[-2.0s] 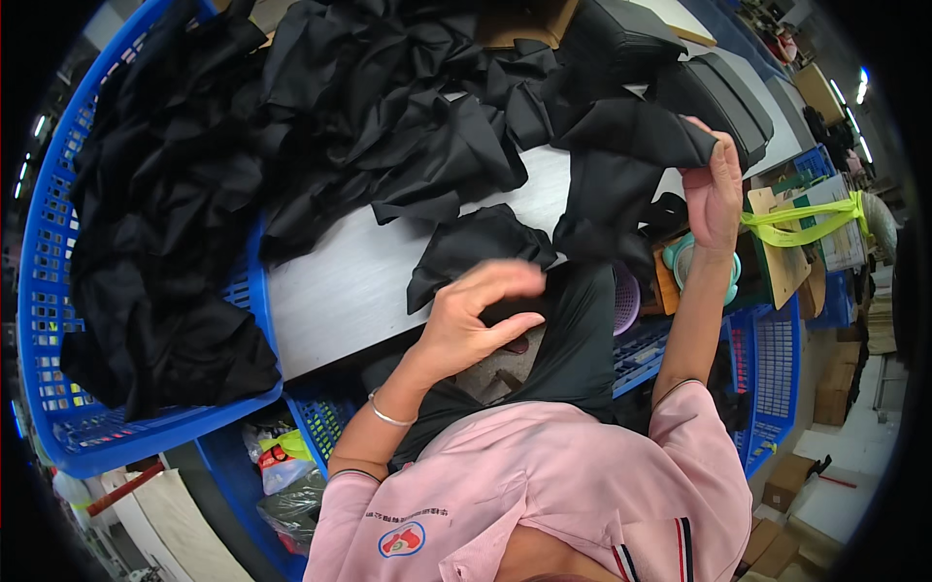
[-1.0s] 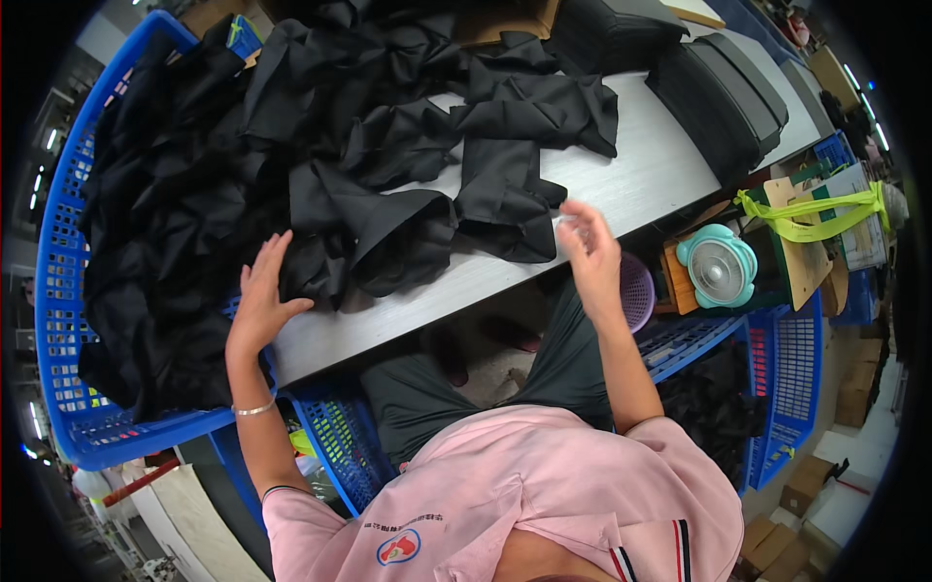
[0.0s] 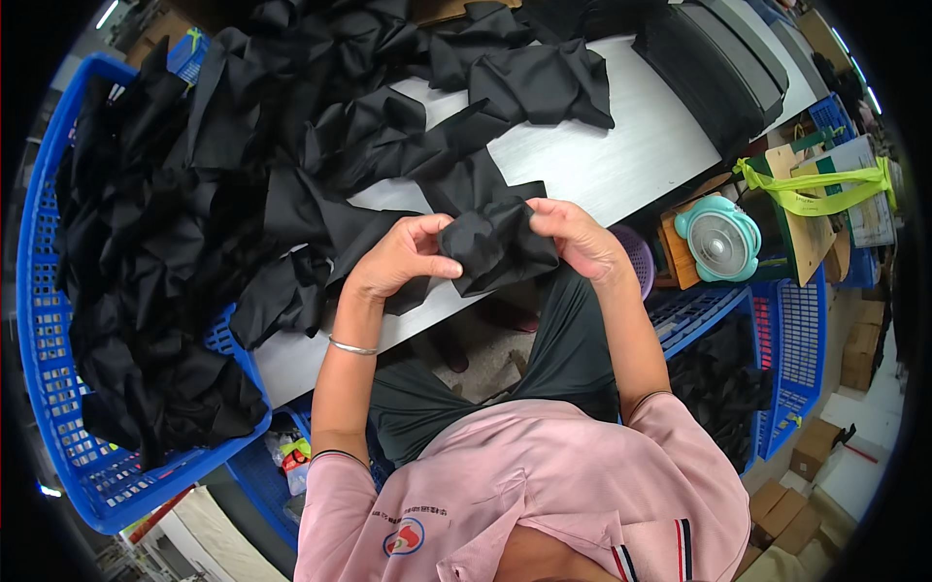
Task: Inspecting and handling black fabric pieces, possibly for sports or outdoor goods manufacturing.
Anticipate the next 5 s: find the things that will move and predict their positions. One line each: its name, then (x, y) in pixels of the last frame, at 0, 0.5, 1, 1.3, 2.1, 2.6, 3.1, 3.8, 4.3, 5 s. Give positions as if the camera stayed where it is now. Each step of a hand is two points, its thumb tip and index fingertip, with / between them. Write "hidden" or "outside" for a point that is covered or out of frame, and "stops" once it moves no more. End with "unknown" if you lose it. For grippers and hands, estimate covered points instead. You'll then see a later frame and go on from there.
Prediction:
black fabric pouch with strap: (478, 204) (476, 177) (469, 179) (476, 184) (465, 186) (465, 185) (469, 189) (471, 226) (471, 226) (472, 186)
stack of dark gray panels: (705, 80) (705, 80) (705, 80) (705, 80) (702, 71) (664, 98) (664, 110) stops
dark gray stiffener panel: hidden hidden hidden hidden hidden (671, 72) (656, 54) (573, 167) (486, 338) (538, 307)
left hand: (461, 270)/(458, 244) (421, 220)/(415, 217) (422, 230)/(420, 200) (424, 242)/(430, 208) (410, 232)/(408, 209) (431, 232)/(410, 199) (454, 279)/(403, 237) (512, 357)/(551, 273) (482, 364)/(493, 305) (459, 263)/(456, 243)
right hand: (532, 220)/(519, 210) (553, 213)/(556, 192) (535, 228)/(537, 182) (535, 235)/(543, 189) (706, 147)/(705, 148) (652, 197)/(651, 197) (681, 102)/(700, 95) (621, 310)/(628, 292) (540, 400)/(542, 387) (570, 360)/(564, 330)

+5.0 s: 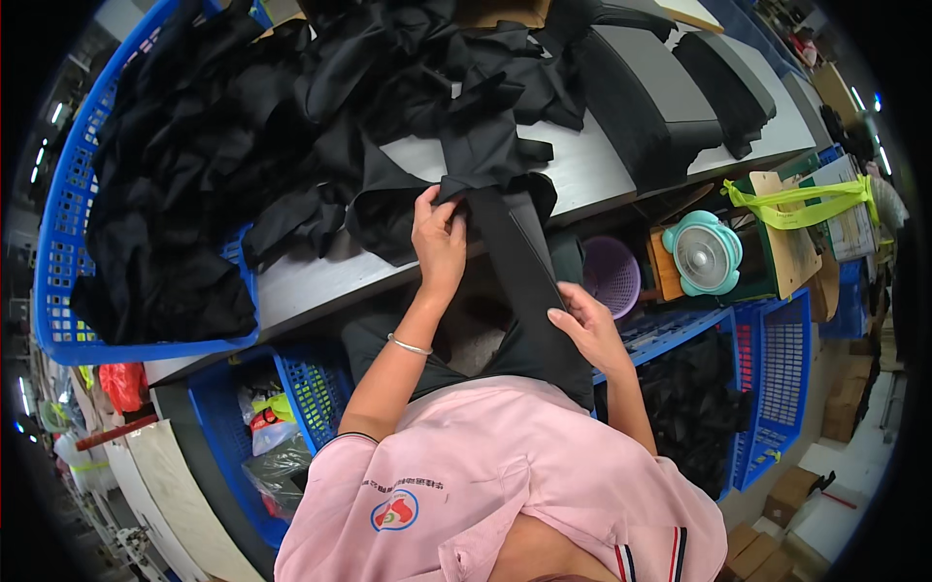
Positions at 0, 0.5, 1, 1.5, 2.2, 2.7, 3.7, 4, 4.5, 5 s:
black fabric pouch with strap: (484, 153) (532, 174) (542, 207) (544, 204) (527, 214) (530, 214) (507, 193) (500, 186) (524, 179) (487, 243)
dark gray stiffener panel: (527, 276) (563, 261) (536, 293) (546, 292) hidden hidden hidden hidden hidden hidden
left hand: (462, 216)/(463, 199) (533, 291)/(562, 278) (511, 302)/(491, 235) (502, 287)/(518, 245) (491, 303)/(507, 254) (485, 305)/(500, 257) (431, 250)/(427, 232) (431, 256)/(429, 232) (515, 285)/(521, 277) (470, 255)/(481, 246)
right hand: (552, 315)/(548, 289) (521, 262)/(525, 249) (559, 229)/(554, 212) (571, 238)/(560, 221) (553, 231)/(544, 217) (543, 229)/(539, 215) (466, 260)/(476, 241) (477, 266)/(478, 244) (501, 257)/(500, 243) (481, 327)/(488, 319)

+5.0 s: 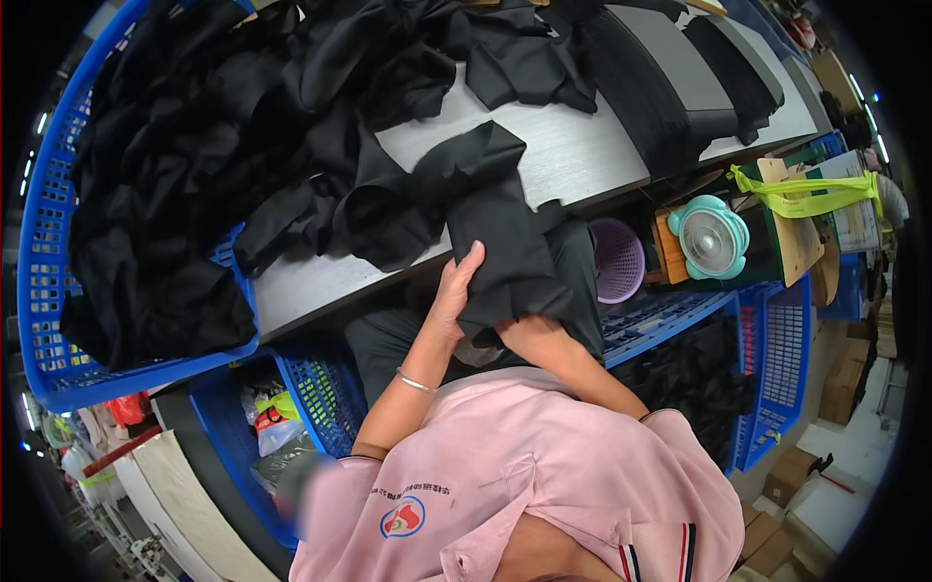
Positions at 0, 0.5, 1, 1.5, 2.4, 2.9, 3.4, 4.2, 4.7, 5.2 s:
black fabric pouch with strap: (498, 233) (524, 279) (517, 281) (522, 281) (517, 274) (509, 271) (493, 218) (487, 213) stops
left hand: (481, 247)/(491, 235) (493, 281)/(495, 253) (476, 268)/(486, 249) (514, 281)/(506, 255) (503, 276)/(500, 266) (498, 270)/(496, 261) (441, 309)/(451, 293) (453, 307)/(462, 305) (447, 300)/(455, 306) (460, 313)/(469, 316)
right hand: (492, 319)/(499, 311) (555, 253)/(545, 260) (557, 271)/(555, 266) (547, 261)/(549, 248) (547, 247)/(563, 243) (518, 189)/(527, 180) (532, 143)/(542, 144) (521, 145)/(536, 145) stops

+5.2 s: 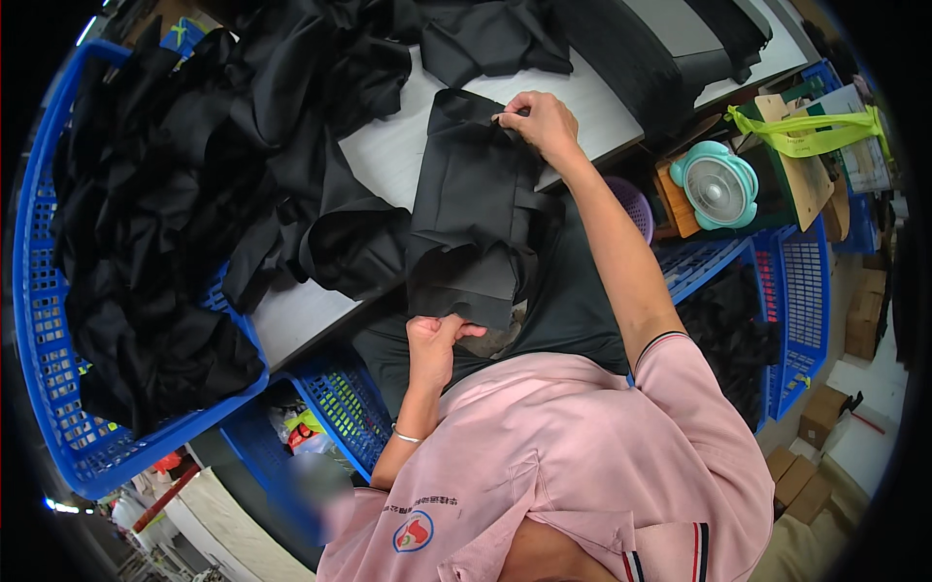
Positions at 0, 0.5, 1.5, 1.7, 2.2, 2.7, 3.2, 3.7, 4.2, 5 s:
black fabric pouch with strap: (472, 201) (473, 204) (475, 207) (514, 217) (508, 270) (472, 243) (506, 242) (587, 251) (739, 383) (739, 355)
left hand: (462, 311)/(471, 312) (468, 308)/(481, 316) (452, 277)/(442, 255) (490, 296)/(477, 264) (469, 255)/(487, 242) (462, 247)/(457, 232) (467, 243)/(469, 237) (561, 264)/(557, 247) (533, 298)/(531, 286) (556, 292)/(555, 296)
right hand: (497, 120)/(511, 117) (492, 117)/(509, 118) (588, 168)/(591, 170) (553, 229)/(547, 247) (553, 268)/(545, 256) (548, 265)/(541, 245) (588, 269)/(585, 252) (624, 301)/(630, 281) (717, 407)/(719, 412) (704, 343)/(714, 343)

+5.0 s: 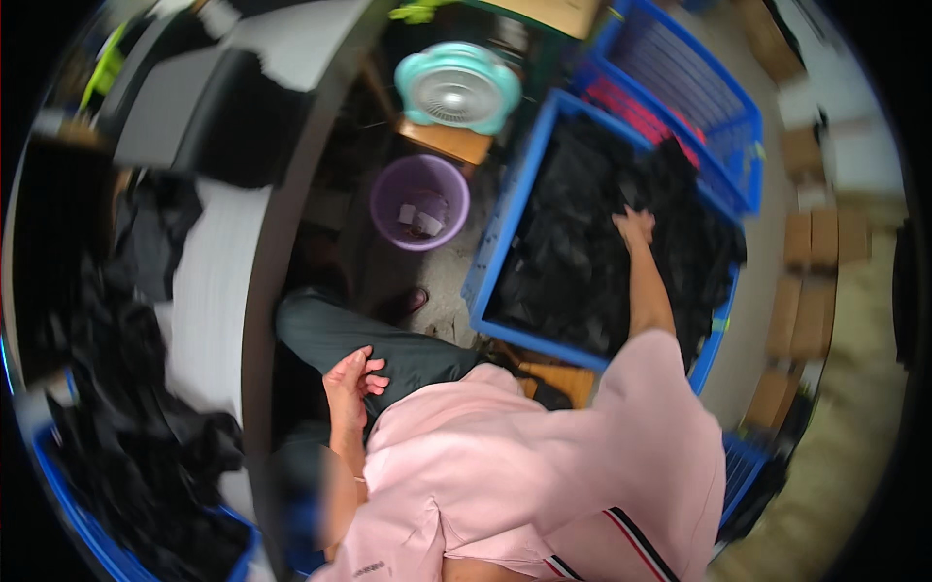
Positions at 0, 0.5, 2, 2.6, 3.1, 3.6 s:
black fabric pouch with strap: (197, 444) (197, 444) (241, 431) (239, 429) (266, 459) (326, 428)
left hand: (358, 353)/(370, 349) (376, 340)/(389, 336) (314, 453)/(299, 450) (185, 403)/(188, 394) (213, 444)/(223, 431) (286, 443)/(278, 444)
right hand: (610, 217)/(624, 206) (672, 246)/(685, 241) (200, 361)/(201, 366) (308, 422)/(308, 414) (239, 397)/(245, 400) (289, 442)/(294, 444)

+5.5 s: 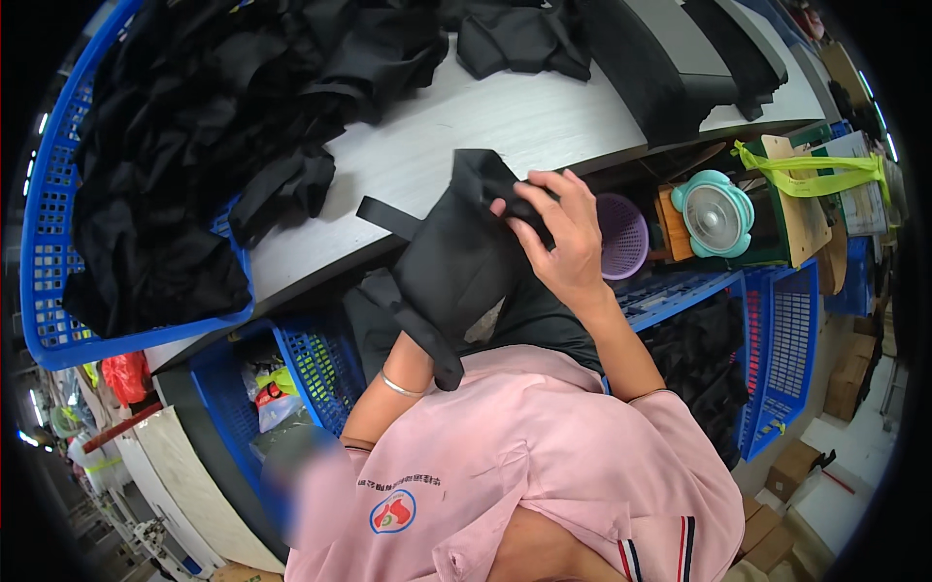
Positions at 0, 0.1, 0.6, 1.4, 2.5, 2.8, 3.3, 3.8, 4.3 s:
black fabric pouch with strap: (454, 262) (442, 257) (426, 214) (509, 98) (509, 93) (508, 96) (497, 108) stops
left hand: (489, 239)/(485, 199) (464, 226)/(464, 191) (453, 202)/(442, 162) (446, 127)/(440, 109) (534, 145)/(524, 138) (527, 138)/(516, 127) (460, 122)/(462, 111) (467, 189)/(480, 169) (474, 117)/(455, 64)
right hand: (515, 226)/(519, 198) (519, 256)/(524, 258) (513, 175)/(518, 156) (585, 119)/(573, 112) (526, 126)/(525, 110) (518, 122)/(519, 115) (514, 167)/(506, 151) (547, 125)/(550, 118) (552, 140)/(557, 133)

